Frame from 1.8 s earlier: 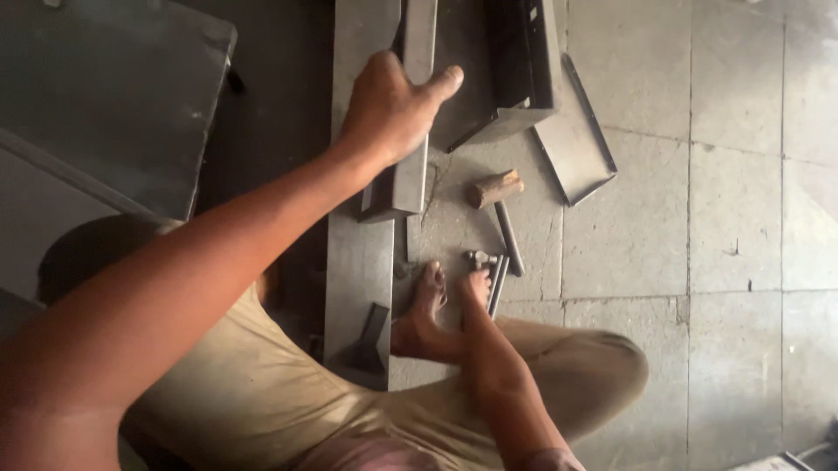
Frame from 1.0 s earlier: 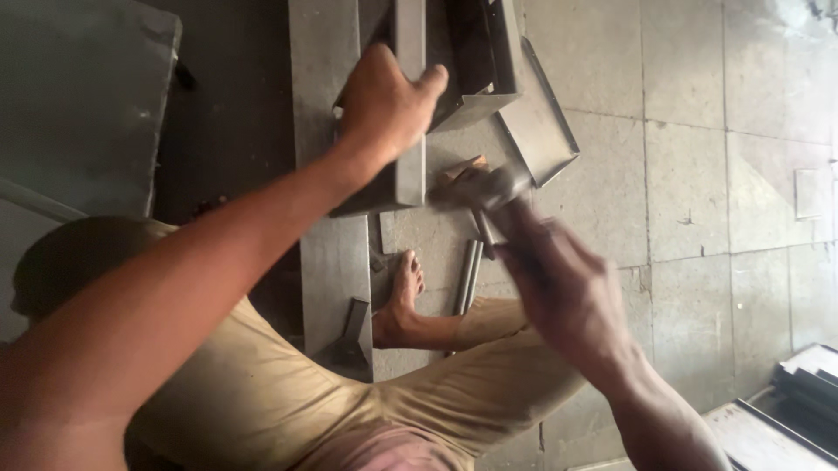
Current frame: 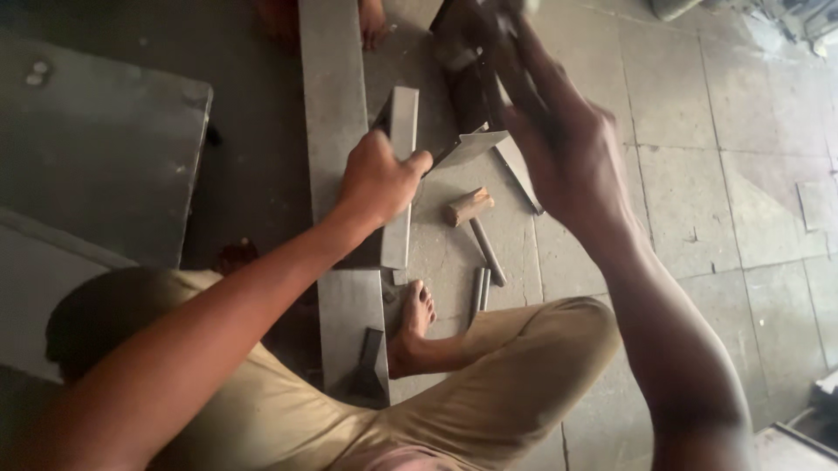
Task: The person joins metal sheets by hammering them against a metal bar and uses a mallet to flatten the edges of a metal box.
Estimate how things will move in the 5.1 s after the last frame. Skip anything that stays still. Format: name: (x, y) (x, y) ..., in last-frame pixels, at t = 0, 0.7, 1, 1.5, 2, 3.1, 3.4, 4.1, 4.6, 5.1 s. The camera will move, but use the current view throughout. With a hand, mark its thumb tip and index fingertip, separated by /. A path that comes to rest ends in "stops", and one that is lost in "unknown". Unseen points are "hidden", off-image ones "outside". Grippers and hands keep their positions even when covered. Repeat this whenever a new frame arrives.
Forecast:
long flanged metal panel with one hole: (395, 177) (386, 183) (338, 183) (425, 109) (508, 136) (485, 142) (489, 138) (470, 139) (464, 142) (457, 132)
small metal plate with corner holes: (33, 288) (33, 288) (33, 288) (33, 288) outside (131, 217) (159, 212) (124, 215) (88, 240) (71, 273)
ball-peen hammer: (487, 46) (463, 72) (461, 239) (414, 321) (414, 321) hidden hidden hidden hidden hidden
left hand: (426, 154)/(391, 157) (417, 164)/(383, 168) (346, 132)/(299, 103) (196, 178)/(206, 185) outside (19, 315)/(8, 346) (52, 306)/(37, 378) outside outside outside
right hand: (516, 118)/(533, 40) (468, 130)/(474, 59) (462, 243)/(458, 236) (478, 175)/(448, 161) (527, 186)/(517, 174) (503, 198)/(491, 188) (502, 198)/(496, 190) (485, 202)/(475, 196) (482, 206)/(465, 192) (479, 204)/(468, 189)

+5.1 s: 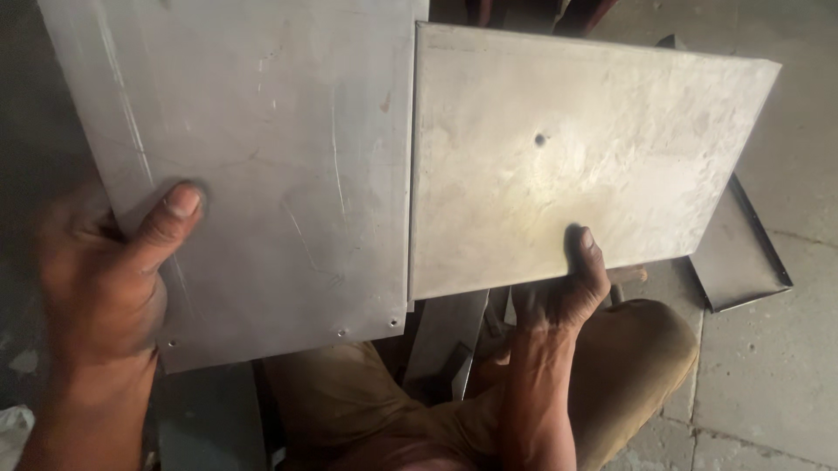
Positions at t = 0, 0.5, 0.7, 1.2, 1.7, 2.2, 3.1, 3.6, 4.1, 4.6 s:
long flanged metal panel with one hole: (579, 157) (571, 166) (570, 169) (568, 172) (577, 174) (571, 174) (527, 174) (531, 174) (530, 175) (537, 177)
small metal plate with corner holes: (249, 164) (259, 164) (264, 165) (249, 167) (255, 166) (269, 170) (280, 197) stops
left hand: (188, 189)/(186, 227) (195, 192)/(190, 227) (198, 197)/(191, 240) (190, 201)/(192, 220) (193, 201)/(190, 233) (208, 196)/(212, 214) (237, 198)/(240, 193) stops
right hand: (583, 235)/(578, 218) (579, 239)/(571, 224) (578, 241)/(572, 220) (577, 240)/(570, 230) (582, 242)/(572, 230) (577, 241)/(569, 234) (538, 224)/(529, 208) (538, 226)/(532, 212) (541, 227)/(534, 212) (547, 232)/(538, 217)

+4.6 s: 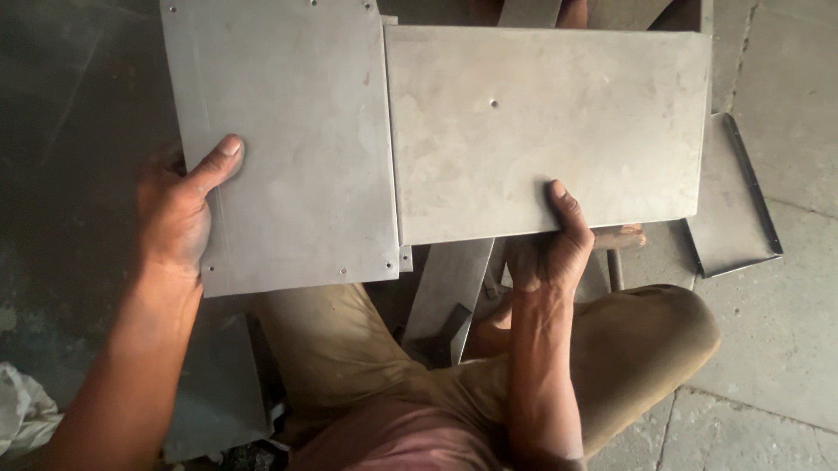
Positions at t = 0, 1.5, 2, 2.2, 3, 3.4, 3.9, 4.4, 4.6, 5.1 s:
long flanged metal panel with one hole: (549, 131) (625, 191) (606, 154) (591, 139) (584, 132) (593, 145) (615, 188) stops
small metal plate with corner holes: (285, 141) (453, 171) (474, 165) (471, 171) (469, 183) (469, 183) (529, 168) (461, 195) (462, 185) (457, 195)
ball-peen hammer: hidden (571, 234) (571, 234) (571, 234) (571, 234) (571, 234) (569, 269) (560, 178) (588, 154) (558, 146)
left hand: (240, 140)/(242, 136) (438, 164)/(418, 167) (441, 156)/(423, 136) (502, 166)/(494, 140) (520, 200)/(500, 153) (494, 197)/(473, 162) (462, 171)/(477, 150) (472, 239)/(495, 193) (482, 231)/(507, 178) (481, 234)/(504, 183)
right hand: (560, 188)/(550, 172) (616, 256)/(617, 252) (600, 252)/(602, 250) (592, 244)/(593, 241) (595, 233)/(591, 230) (596, 240)/(595, 236) (569, 289)/(583, 283) (551, 231)/(578, 212) (568, 212)/(603, 197) (547, 180)/(577, 165)

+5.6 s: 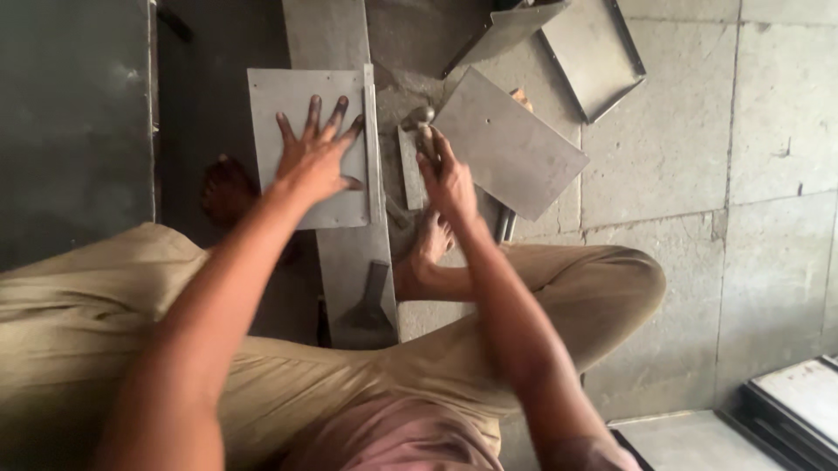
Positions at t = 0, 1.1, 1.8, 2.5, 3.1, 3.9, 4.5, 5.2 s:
long flanged metal panel with one hole: (508, 144) (539, 142) (460, 125) (456, 118) (463, 119) (489, 132) (523, 135) (830, 121)
small metal plate with corner holes: (312, 148) (314, 150) (312, 140) (313, 136) (312, 139) (315, 132) (311, 138) (373, 128)
ball-peen hammer: (426, 137) (445, 206) stops
left hand: (351, 188)/(356, 119) (278, 120)/(243, 124) (379, 150)/(333, 98) (379, 143)/(332, 90) (381, 99)/(320, 56) (399, 174)/(343, 112) (373, 167)/(332, 113) (342, 141)/(335, 146)
right hand: (424, 157)/(440, 130) (517, 153)/(515, 154) (466, 168)/(463, 163) (465, 159)/(454, 154) (464, 164)/(455, 157) (466, 159)/(458, 158) (479, 160)/(476, 149) (764, 154)/(795, 138)

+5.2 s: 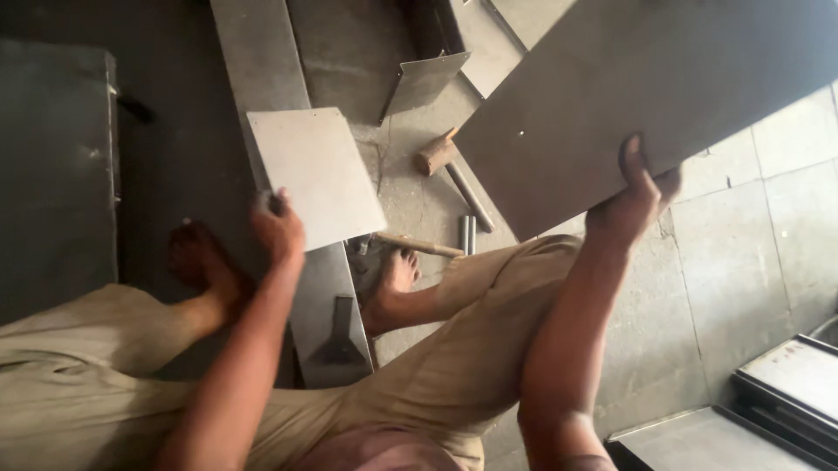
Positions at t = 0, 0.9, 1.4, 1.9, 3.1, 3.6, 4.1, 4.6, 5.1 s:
long flanged metal panel with one hole: (642, 98) (616, 105) (156, 134) (174, 207) (165, 197) (152, 197) (146, 191) stops
small metal plate with corner holes: (318, 177) (495, 211) stops
ball-peen hammer: (409, 243) (409, 243) (409, 243) (409, 243) (409, 243) (409, 243) (398, 236) (430, 135) (379, 151)
long flat metal strip: hidden hidden hidden (356, 165) (292, 129) (273, 137) (273, 149) stops
wide dark metal chisel: (339, 340) (339, 340) (339, 340) (339, 340) (339, 340) (339, 340) (342, 326) (237, 135) (306, 129)
left hand: (286, 191)/(282, 197) (402, 116)/(404, 92) (154, 202)/(116, 170) (184, 292)/(177, 261) (259, 229)/(254, 220) (238, 239)/(241, 234) (357, 328)/(326, 330) (269, 161)/(247, 164) (326, 129)/(297, 105)
right hand: (631, 140)/(656, 124) (661, 144)/(651, 110) (364, 172)/(373, 152) (342, 197)/(340, 200) (337, 233)/(358, 214) (312, 251)/(338, 229) (404, 234)/(411, 216) (387, 191)/(397, 182) (389, 202)/(405, 195)

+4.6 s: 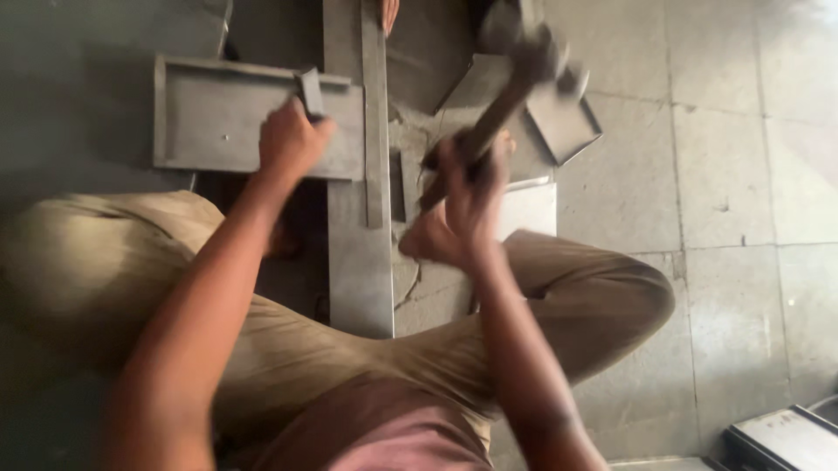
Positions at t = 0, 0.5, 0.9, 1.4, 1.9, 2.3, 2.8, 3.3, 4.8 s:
long flanged metal panel with one hole: (251, 118) (251, 118) (251, 118) (251, 118) (251, 118) (251, 118) (251, 118) (251, 118) (273, 105)
ball-peen hammer: (508, 98) (451, 116) outside outside outside (409, 100) (393, 128) (411, 150) (432, 218)
wide dark metal chisel: (309, 98) (364, 111) (369, 107) (368, 97) (377, 105) (366, 111) (366, 132) (362, 136) (312, 155)
left hand: (330, 127)/(308, 128) (382, 116)/(361, 89) (387, 119)/(364, 91) (383, 110)/(364, 85) (392, 117)/(373, 96) (385, 115)/(360, 90) (383, 137)/(366, 136) (379, 143)/(355, 112) (328, 158)/(332, 158)
right hand: (448, 155)/(456, 150) (442, 170)/(456, 169) outside (525, 22)/(533, 9) (490, 65)/(497, 69) (423, 143)/(446, 132) (441, 165)/(434, 132) (448, 191)/(450, 161) (398, 217)/(400, 201)

